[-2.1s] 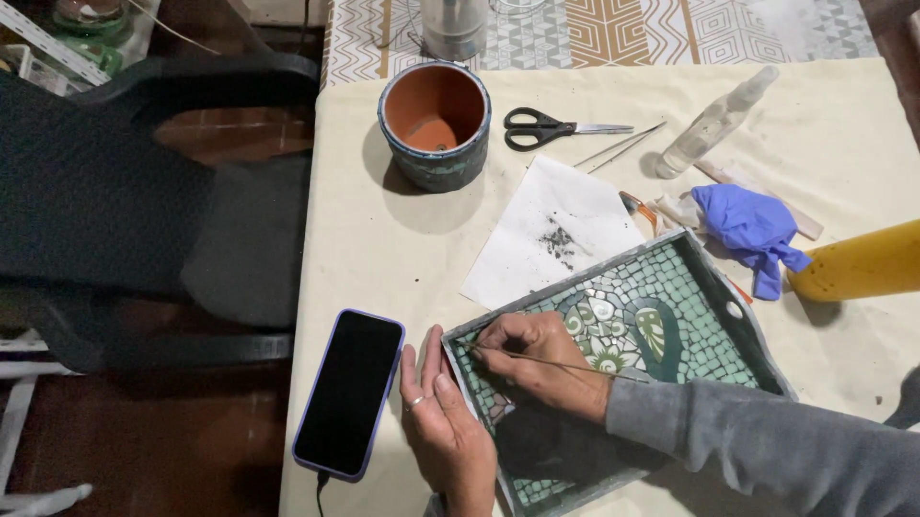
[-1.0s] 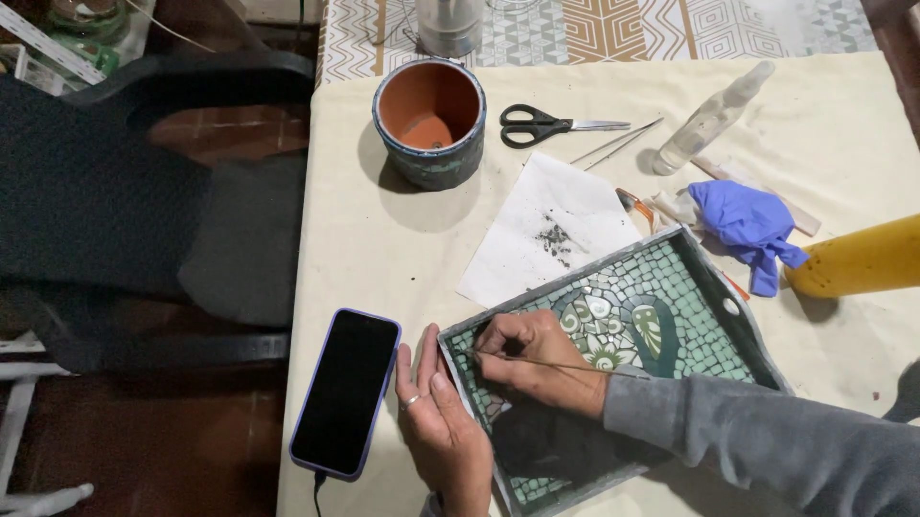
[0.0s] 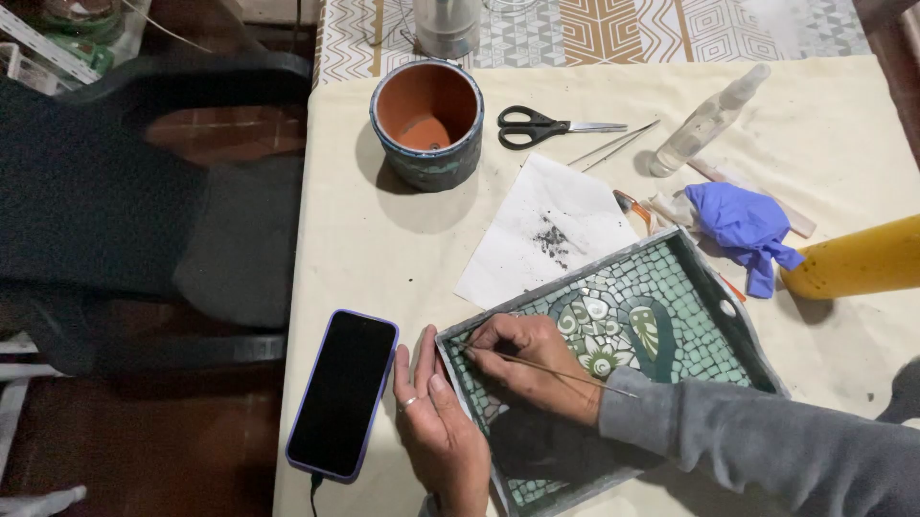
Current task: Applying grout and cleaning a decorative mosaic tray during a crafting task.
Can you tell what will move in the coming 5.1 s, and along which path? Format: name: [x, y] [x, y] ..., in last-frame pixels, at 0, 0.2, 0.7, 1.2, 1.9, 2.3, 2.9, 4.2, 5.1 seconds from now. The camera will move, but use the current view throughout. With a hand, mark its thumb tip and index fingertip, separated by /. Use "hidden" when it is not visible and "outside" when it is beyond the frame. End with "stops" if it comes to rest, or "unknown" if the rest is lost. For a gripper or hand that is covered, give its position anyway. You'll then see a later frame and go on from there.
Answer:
right hand: [473, 358]/[480, 362] [478, 356]/[492, 360] [477, 362]/[485, 364] [477, 359]/[492, 364] [476, 358]/[493, 363] [482, 353]/[495, 356] [482, 350]/[494, 354] [486, 377]/[494, 377] [488, 393]/[496, 392]

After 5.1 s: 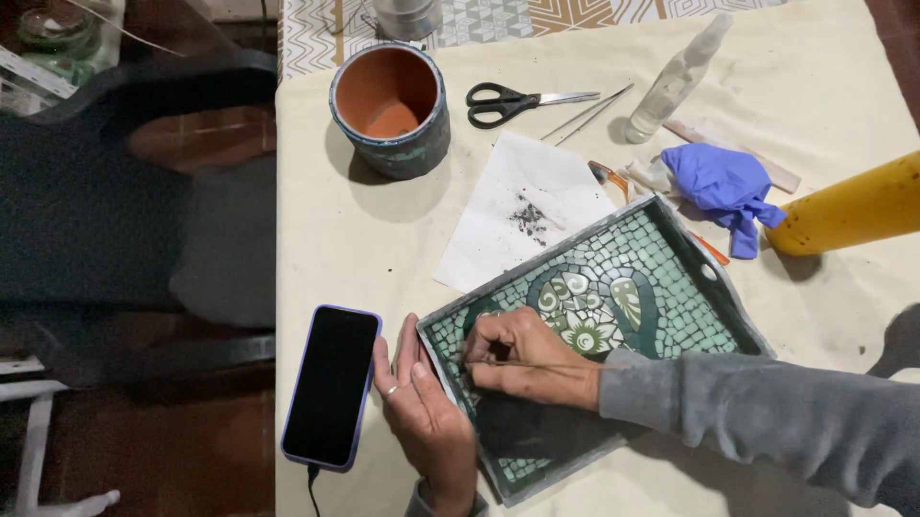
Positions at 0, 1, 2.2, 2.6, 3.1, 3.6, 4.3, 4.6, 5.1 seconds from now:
thin wooden skewer: [543, 365] [578, 198] [549, 171] [567, 175] [580, 327] [539, 354] stops
white paper towel with grout crumbs: [523, 213] [517, 190] [514, 191] [506, 202] [529, 210] stops
left hand: [417, 368]/[381, 339] [467, 259]/[447, 244] [477, 256]/[469, 259] [474, 258]/[474, 255] [413, 306]/[410, 273] [425, 375]/[415, 349] [421, 377]/[420, 347] stops
right hand: [474, 377]/[481, 375] [516, 226]/[506, 225] [491, 224]/[500, 228] [523, 197]/[532, 208] [512, 349]/[528, 341] [483, 370]/[494, 371] [483, 377]/[499, 374] [481, 372]/[495, 373] [482, 369]/[493, 371]

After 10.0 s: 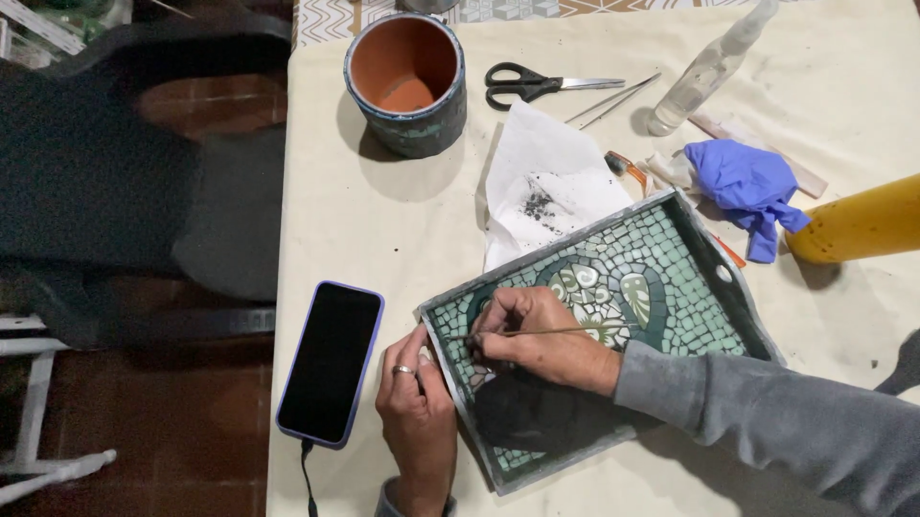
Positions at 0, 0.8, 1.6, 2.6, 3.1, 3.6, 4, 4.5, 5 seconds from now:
thin wooden skewer: [546, 332] [544, 333] hidden [303, 295] [336, 311] [361, 282] [371, 275] [345, 312] [336, 313]
slim metal scraping tool: hidden hidden hidden hidden hidden [844, 331] [472, 371] [482, 376] [496, 370]
left hand: [424, 363]/[424, 328] [424, 362]/[423, 328] [499, 386]/[498, 355] [360, 330]/[393, 332] [392, 355]/[389, 346] [410, 347]/[415, 330] [415, 346]/[422, 338] [442, 342]/[427, 366] [437, 344]/[422, 362]
right hand: [483, 348]/[495, 347] [484, 355]/[497, 351] [518, 372]/[529, 361] [776, 241]/[770, 229] [789, 403]/[808, 386] [866, 378]/[851, 353] [491, 397]/[487, 368] [490, 408]/[485, 383] [505, 398]/[494, 372]

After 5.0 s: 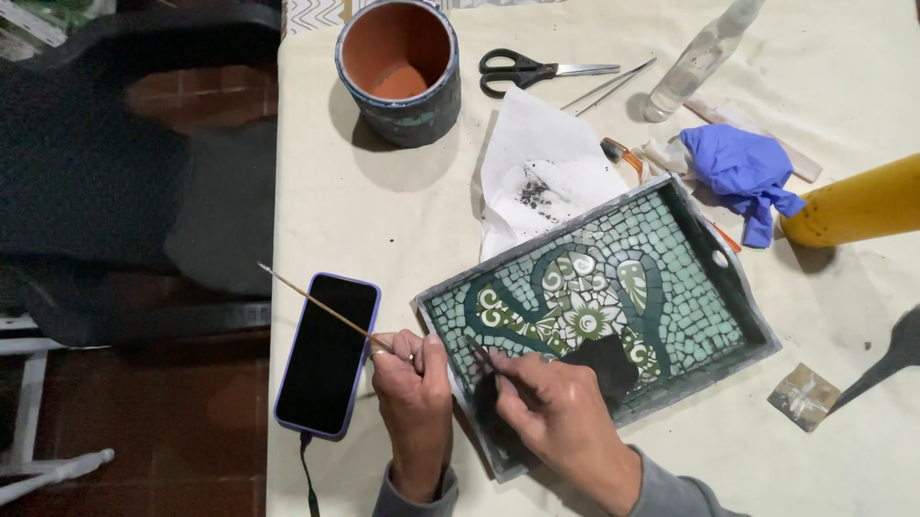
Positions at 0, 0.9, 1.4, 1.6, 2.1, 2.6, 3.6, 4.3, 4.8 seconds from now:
right hand: [501, 393]/[490, 367] [489, 397]/[481, 376] [493, 405]/[483, 391] [498, 409]/[495, 409] [496, 399]/[483, 379] [500, 400]/[486, 386] [497, 406]/[482, 384] [499, 408]/[486, 393] [497, 407]/[485, 392]

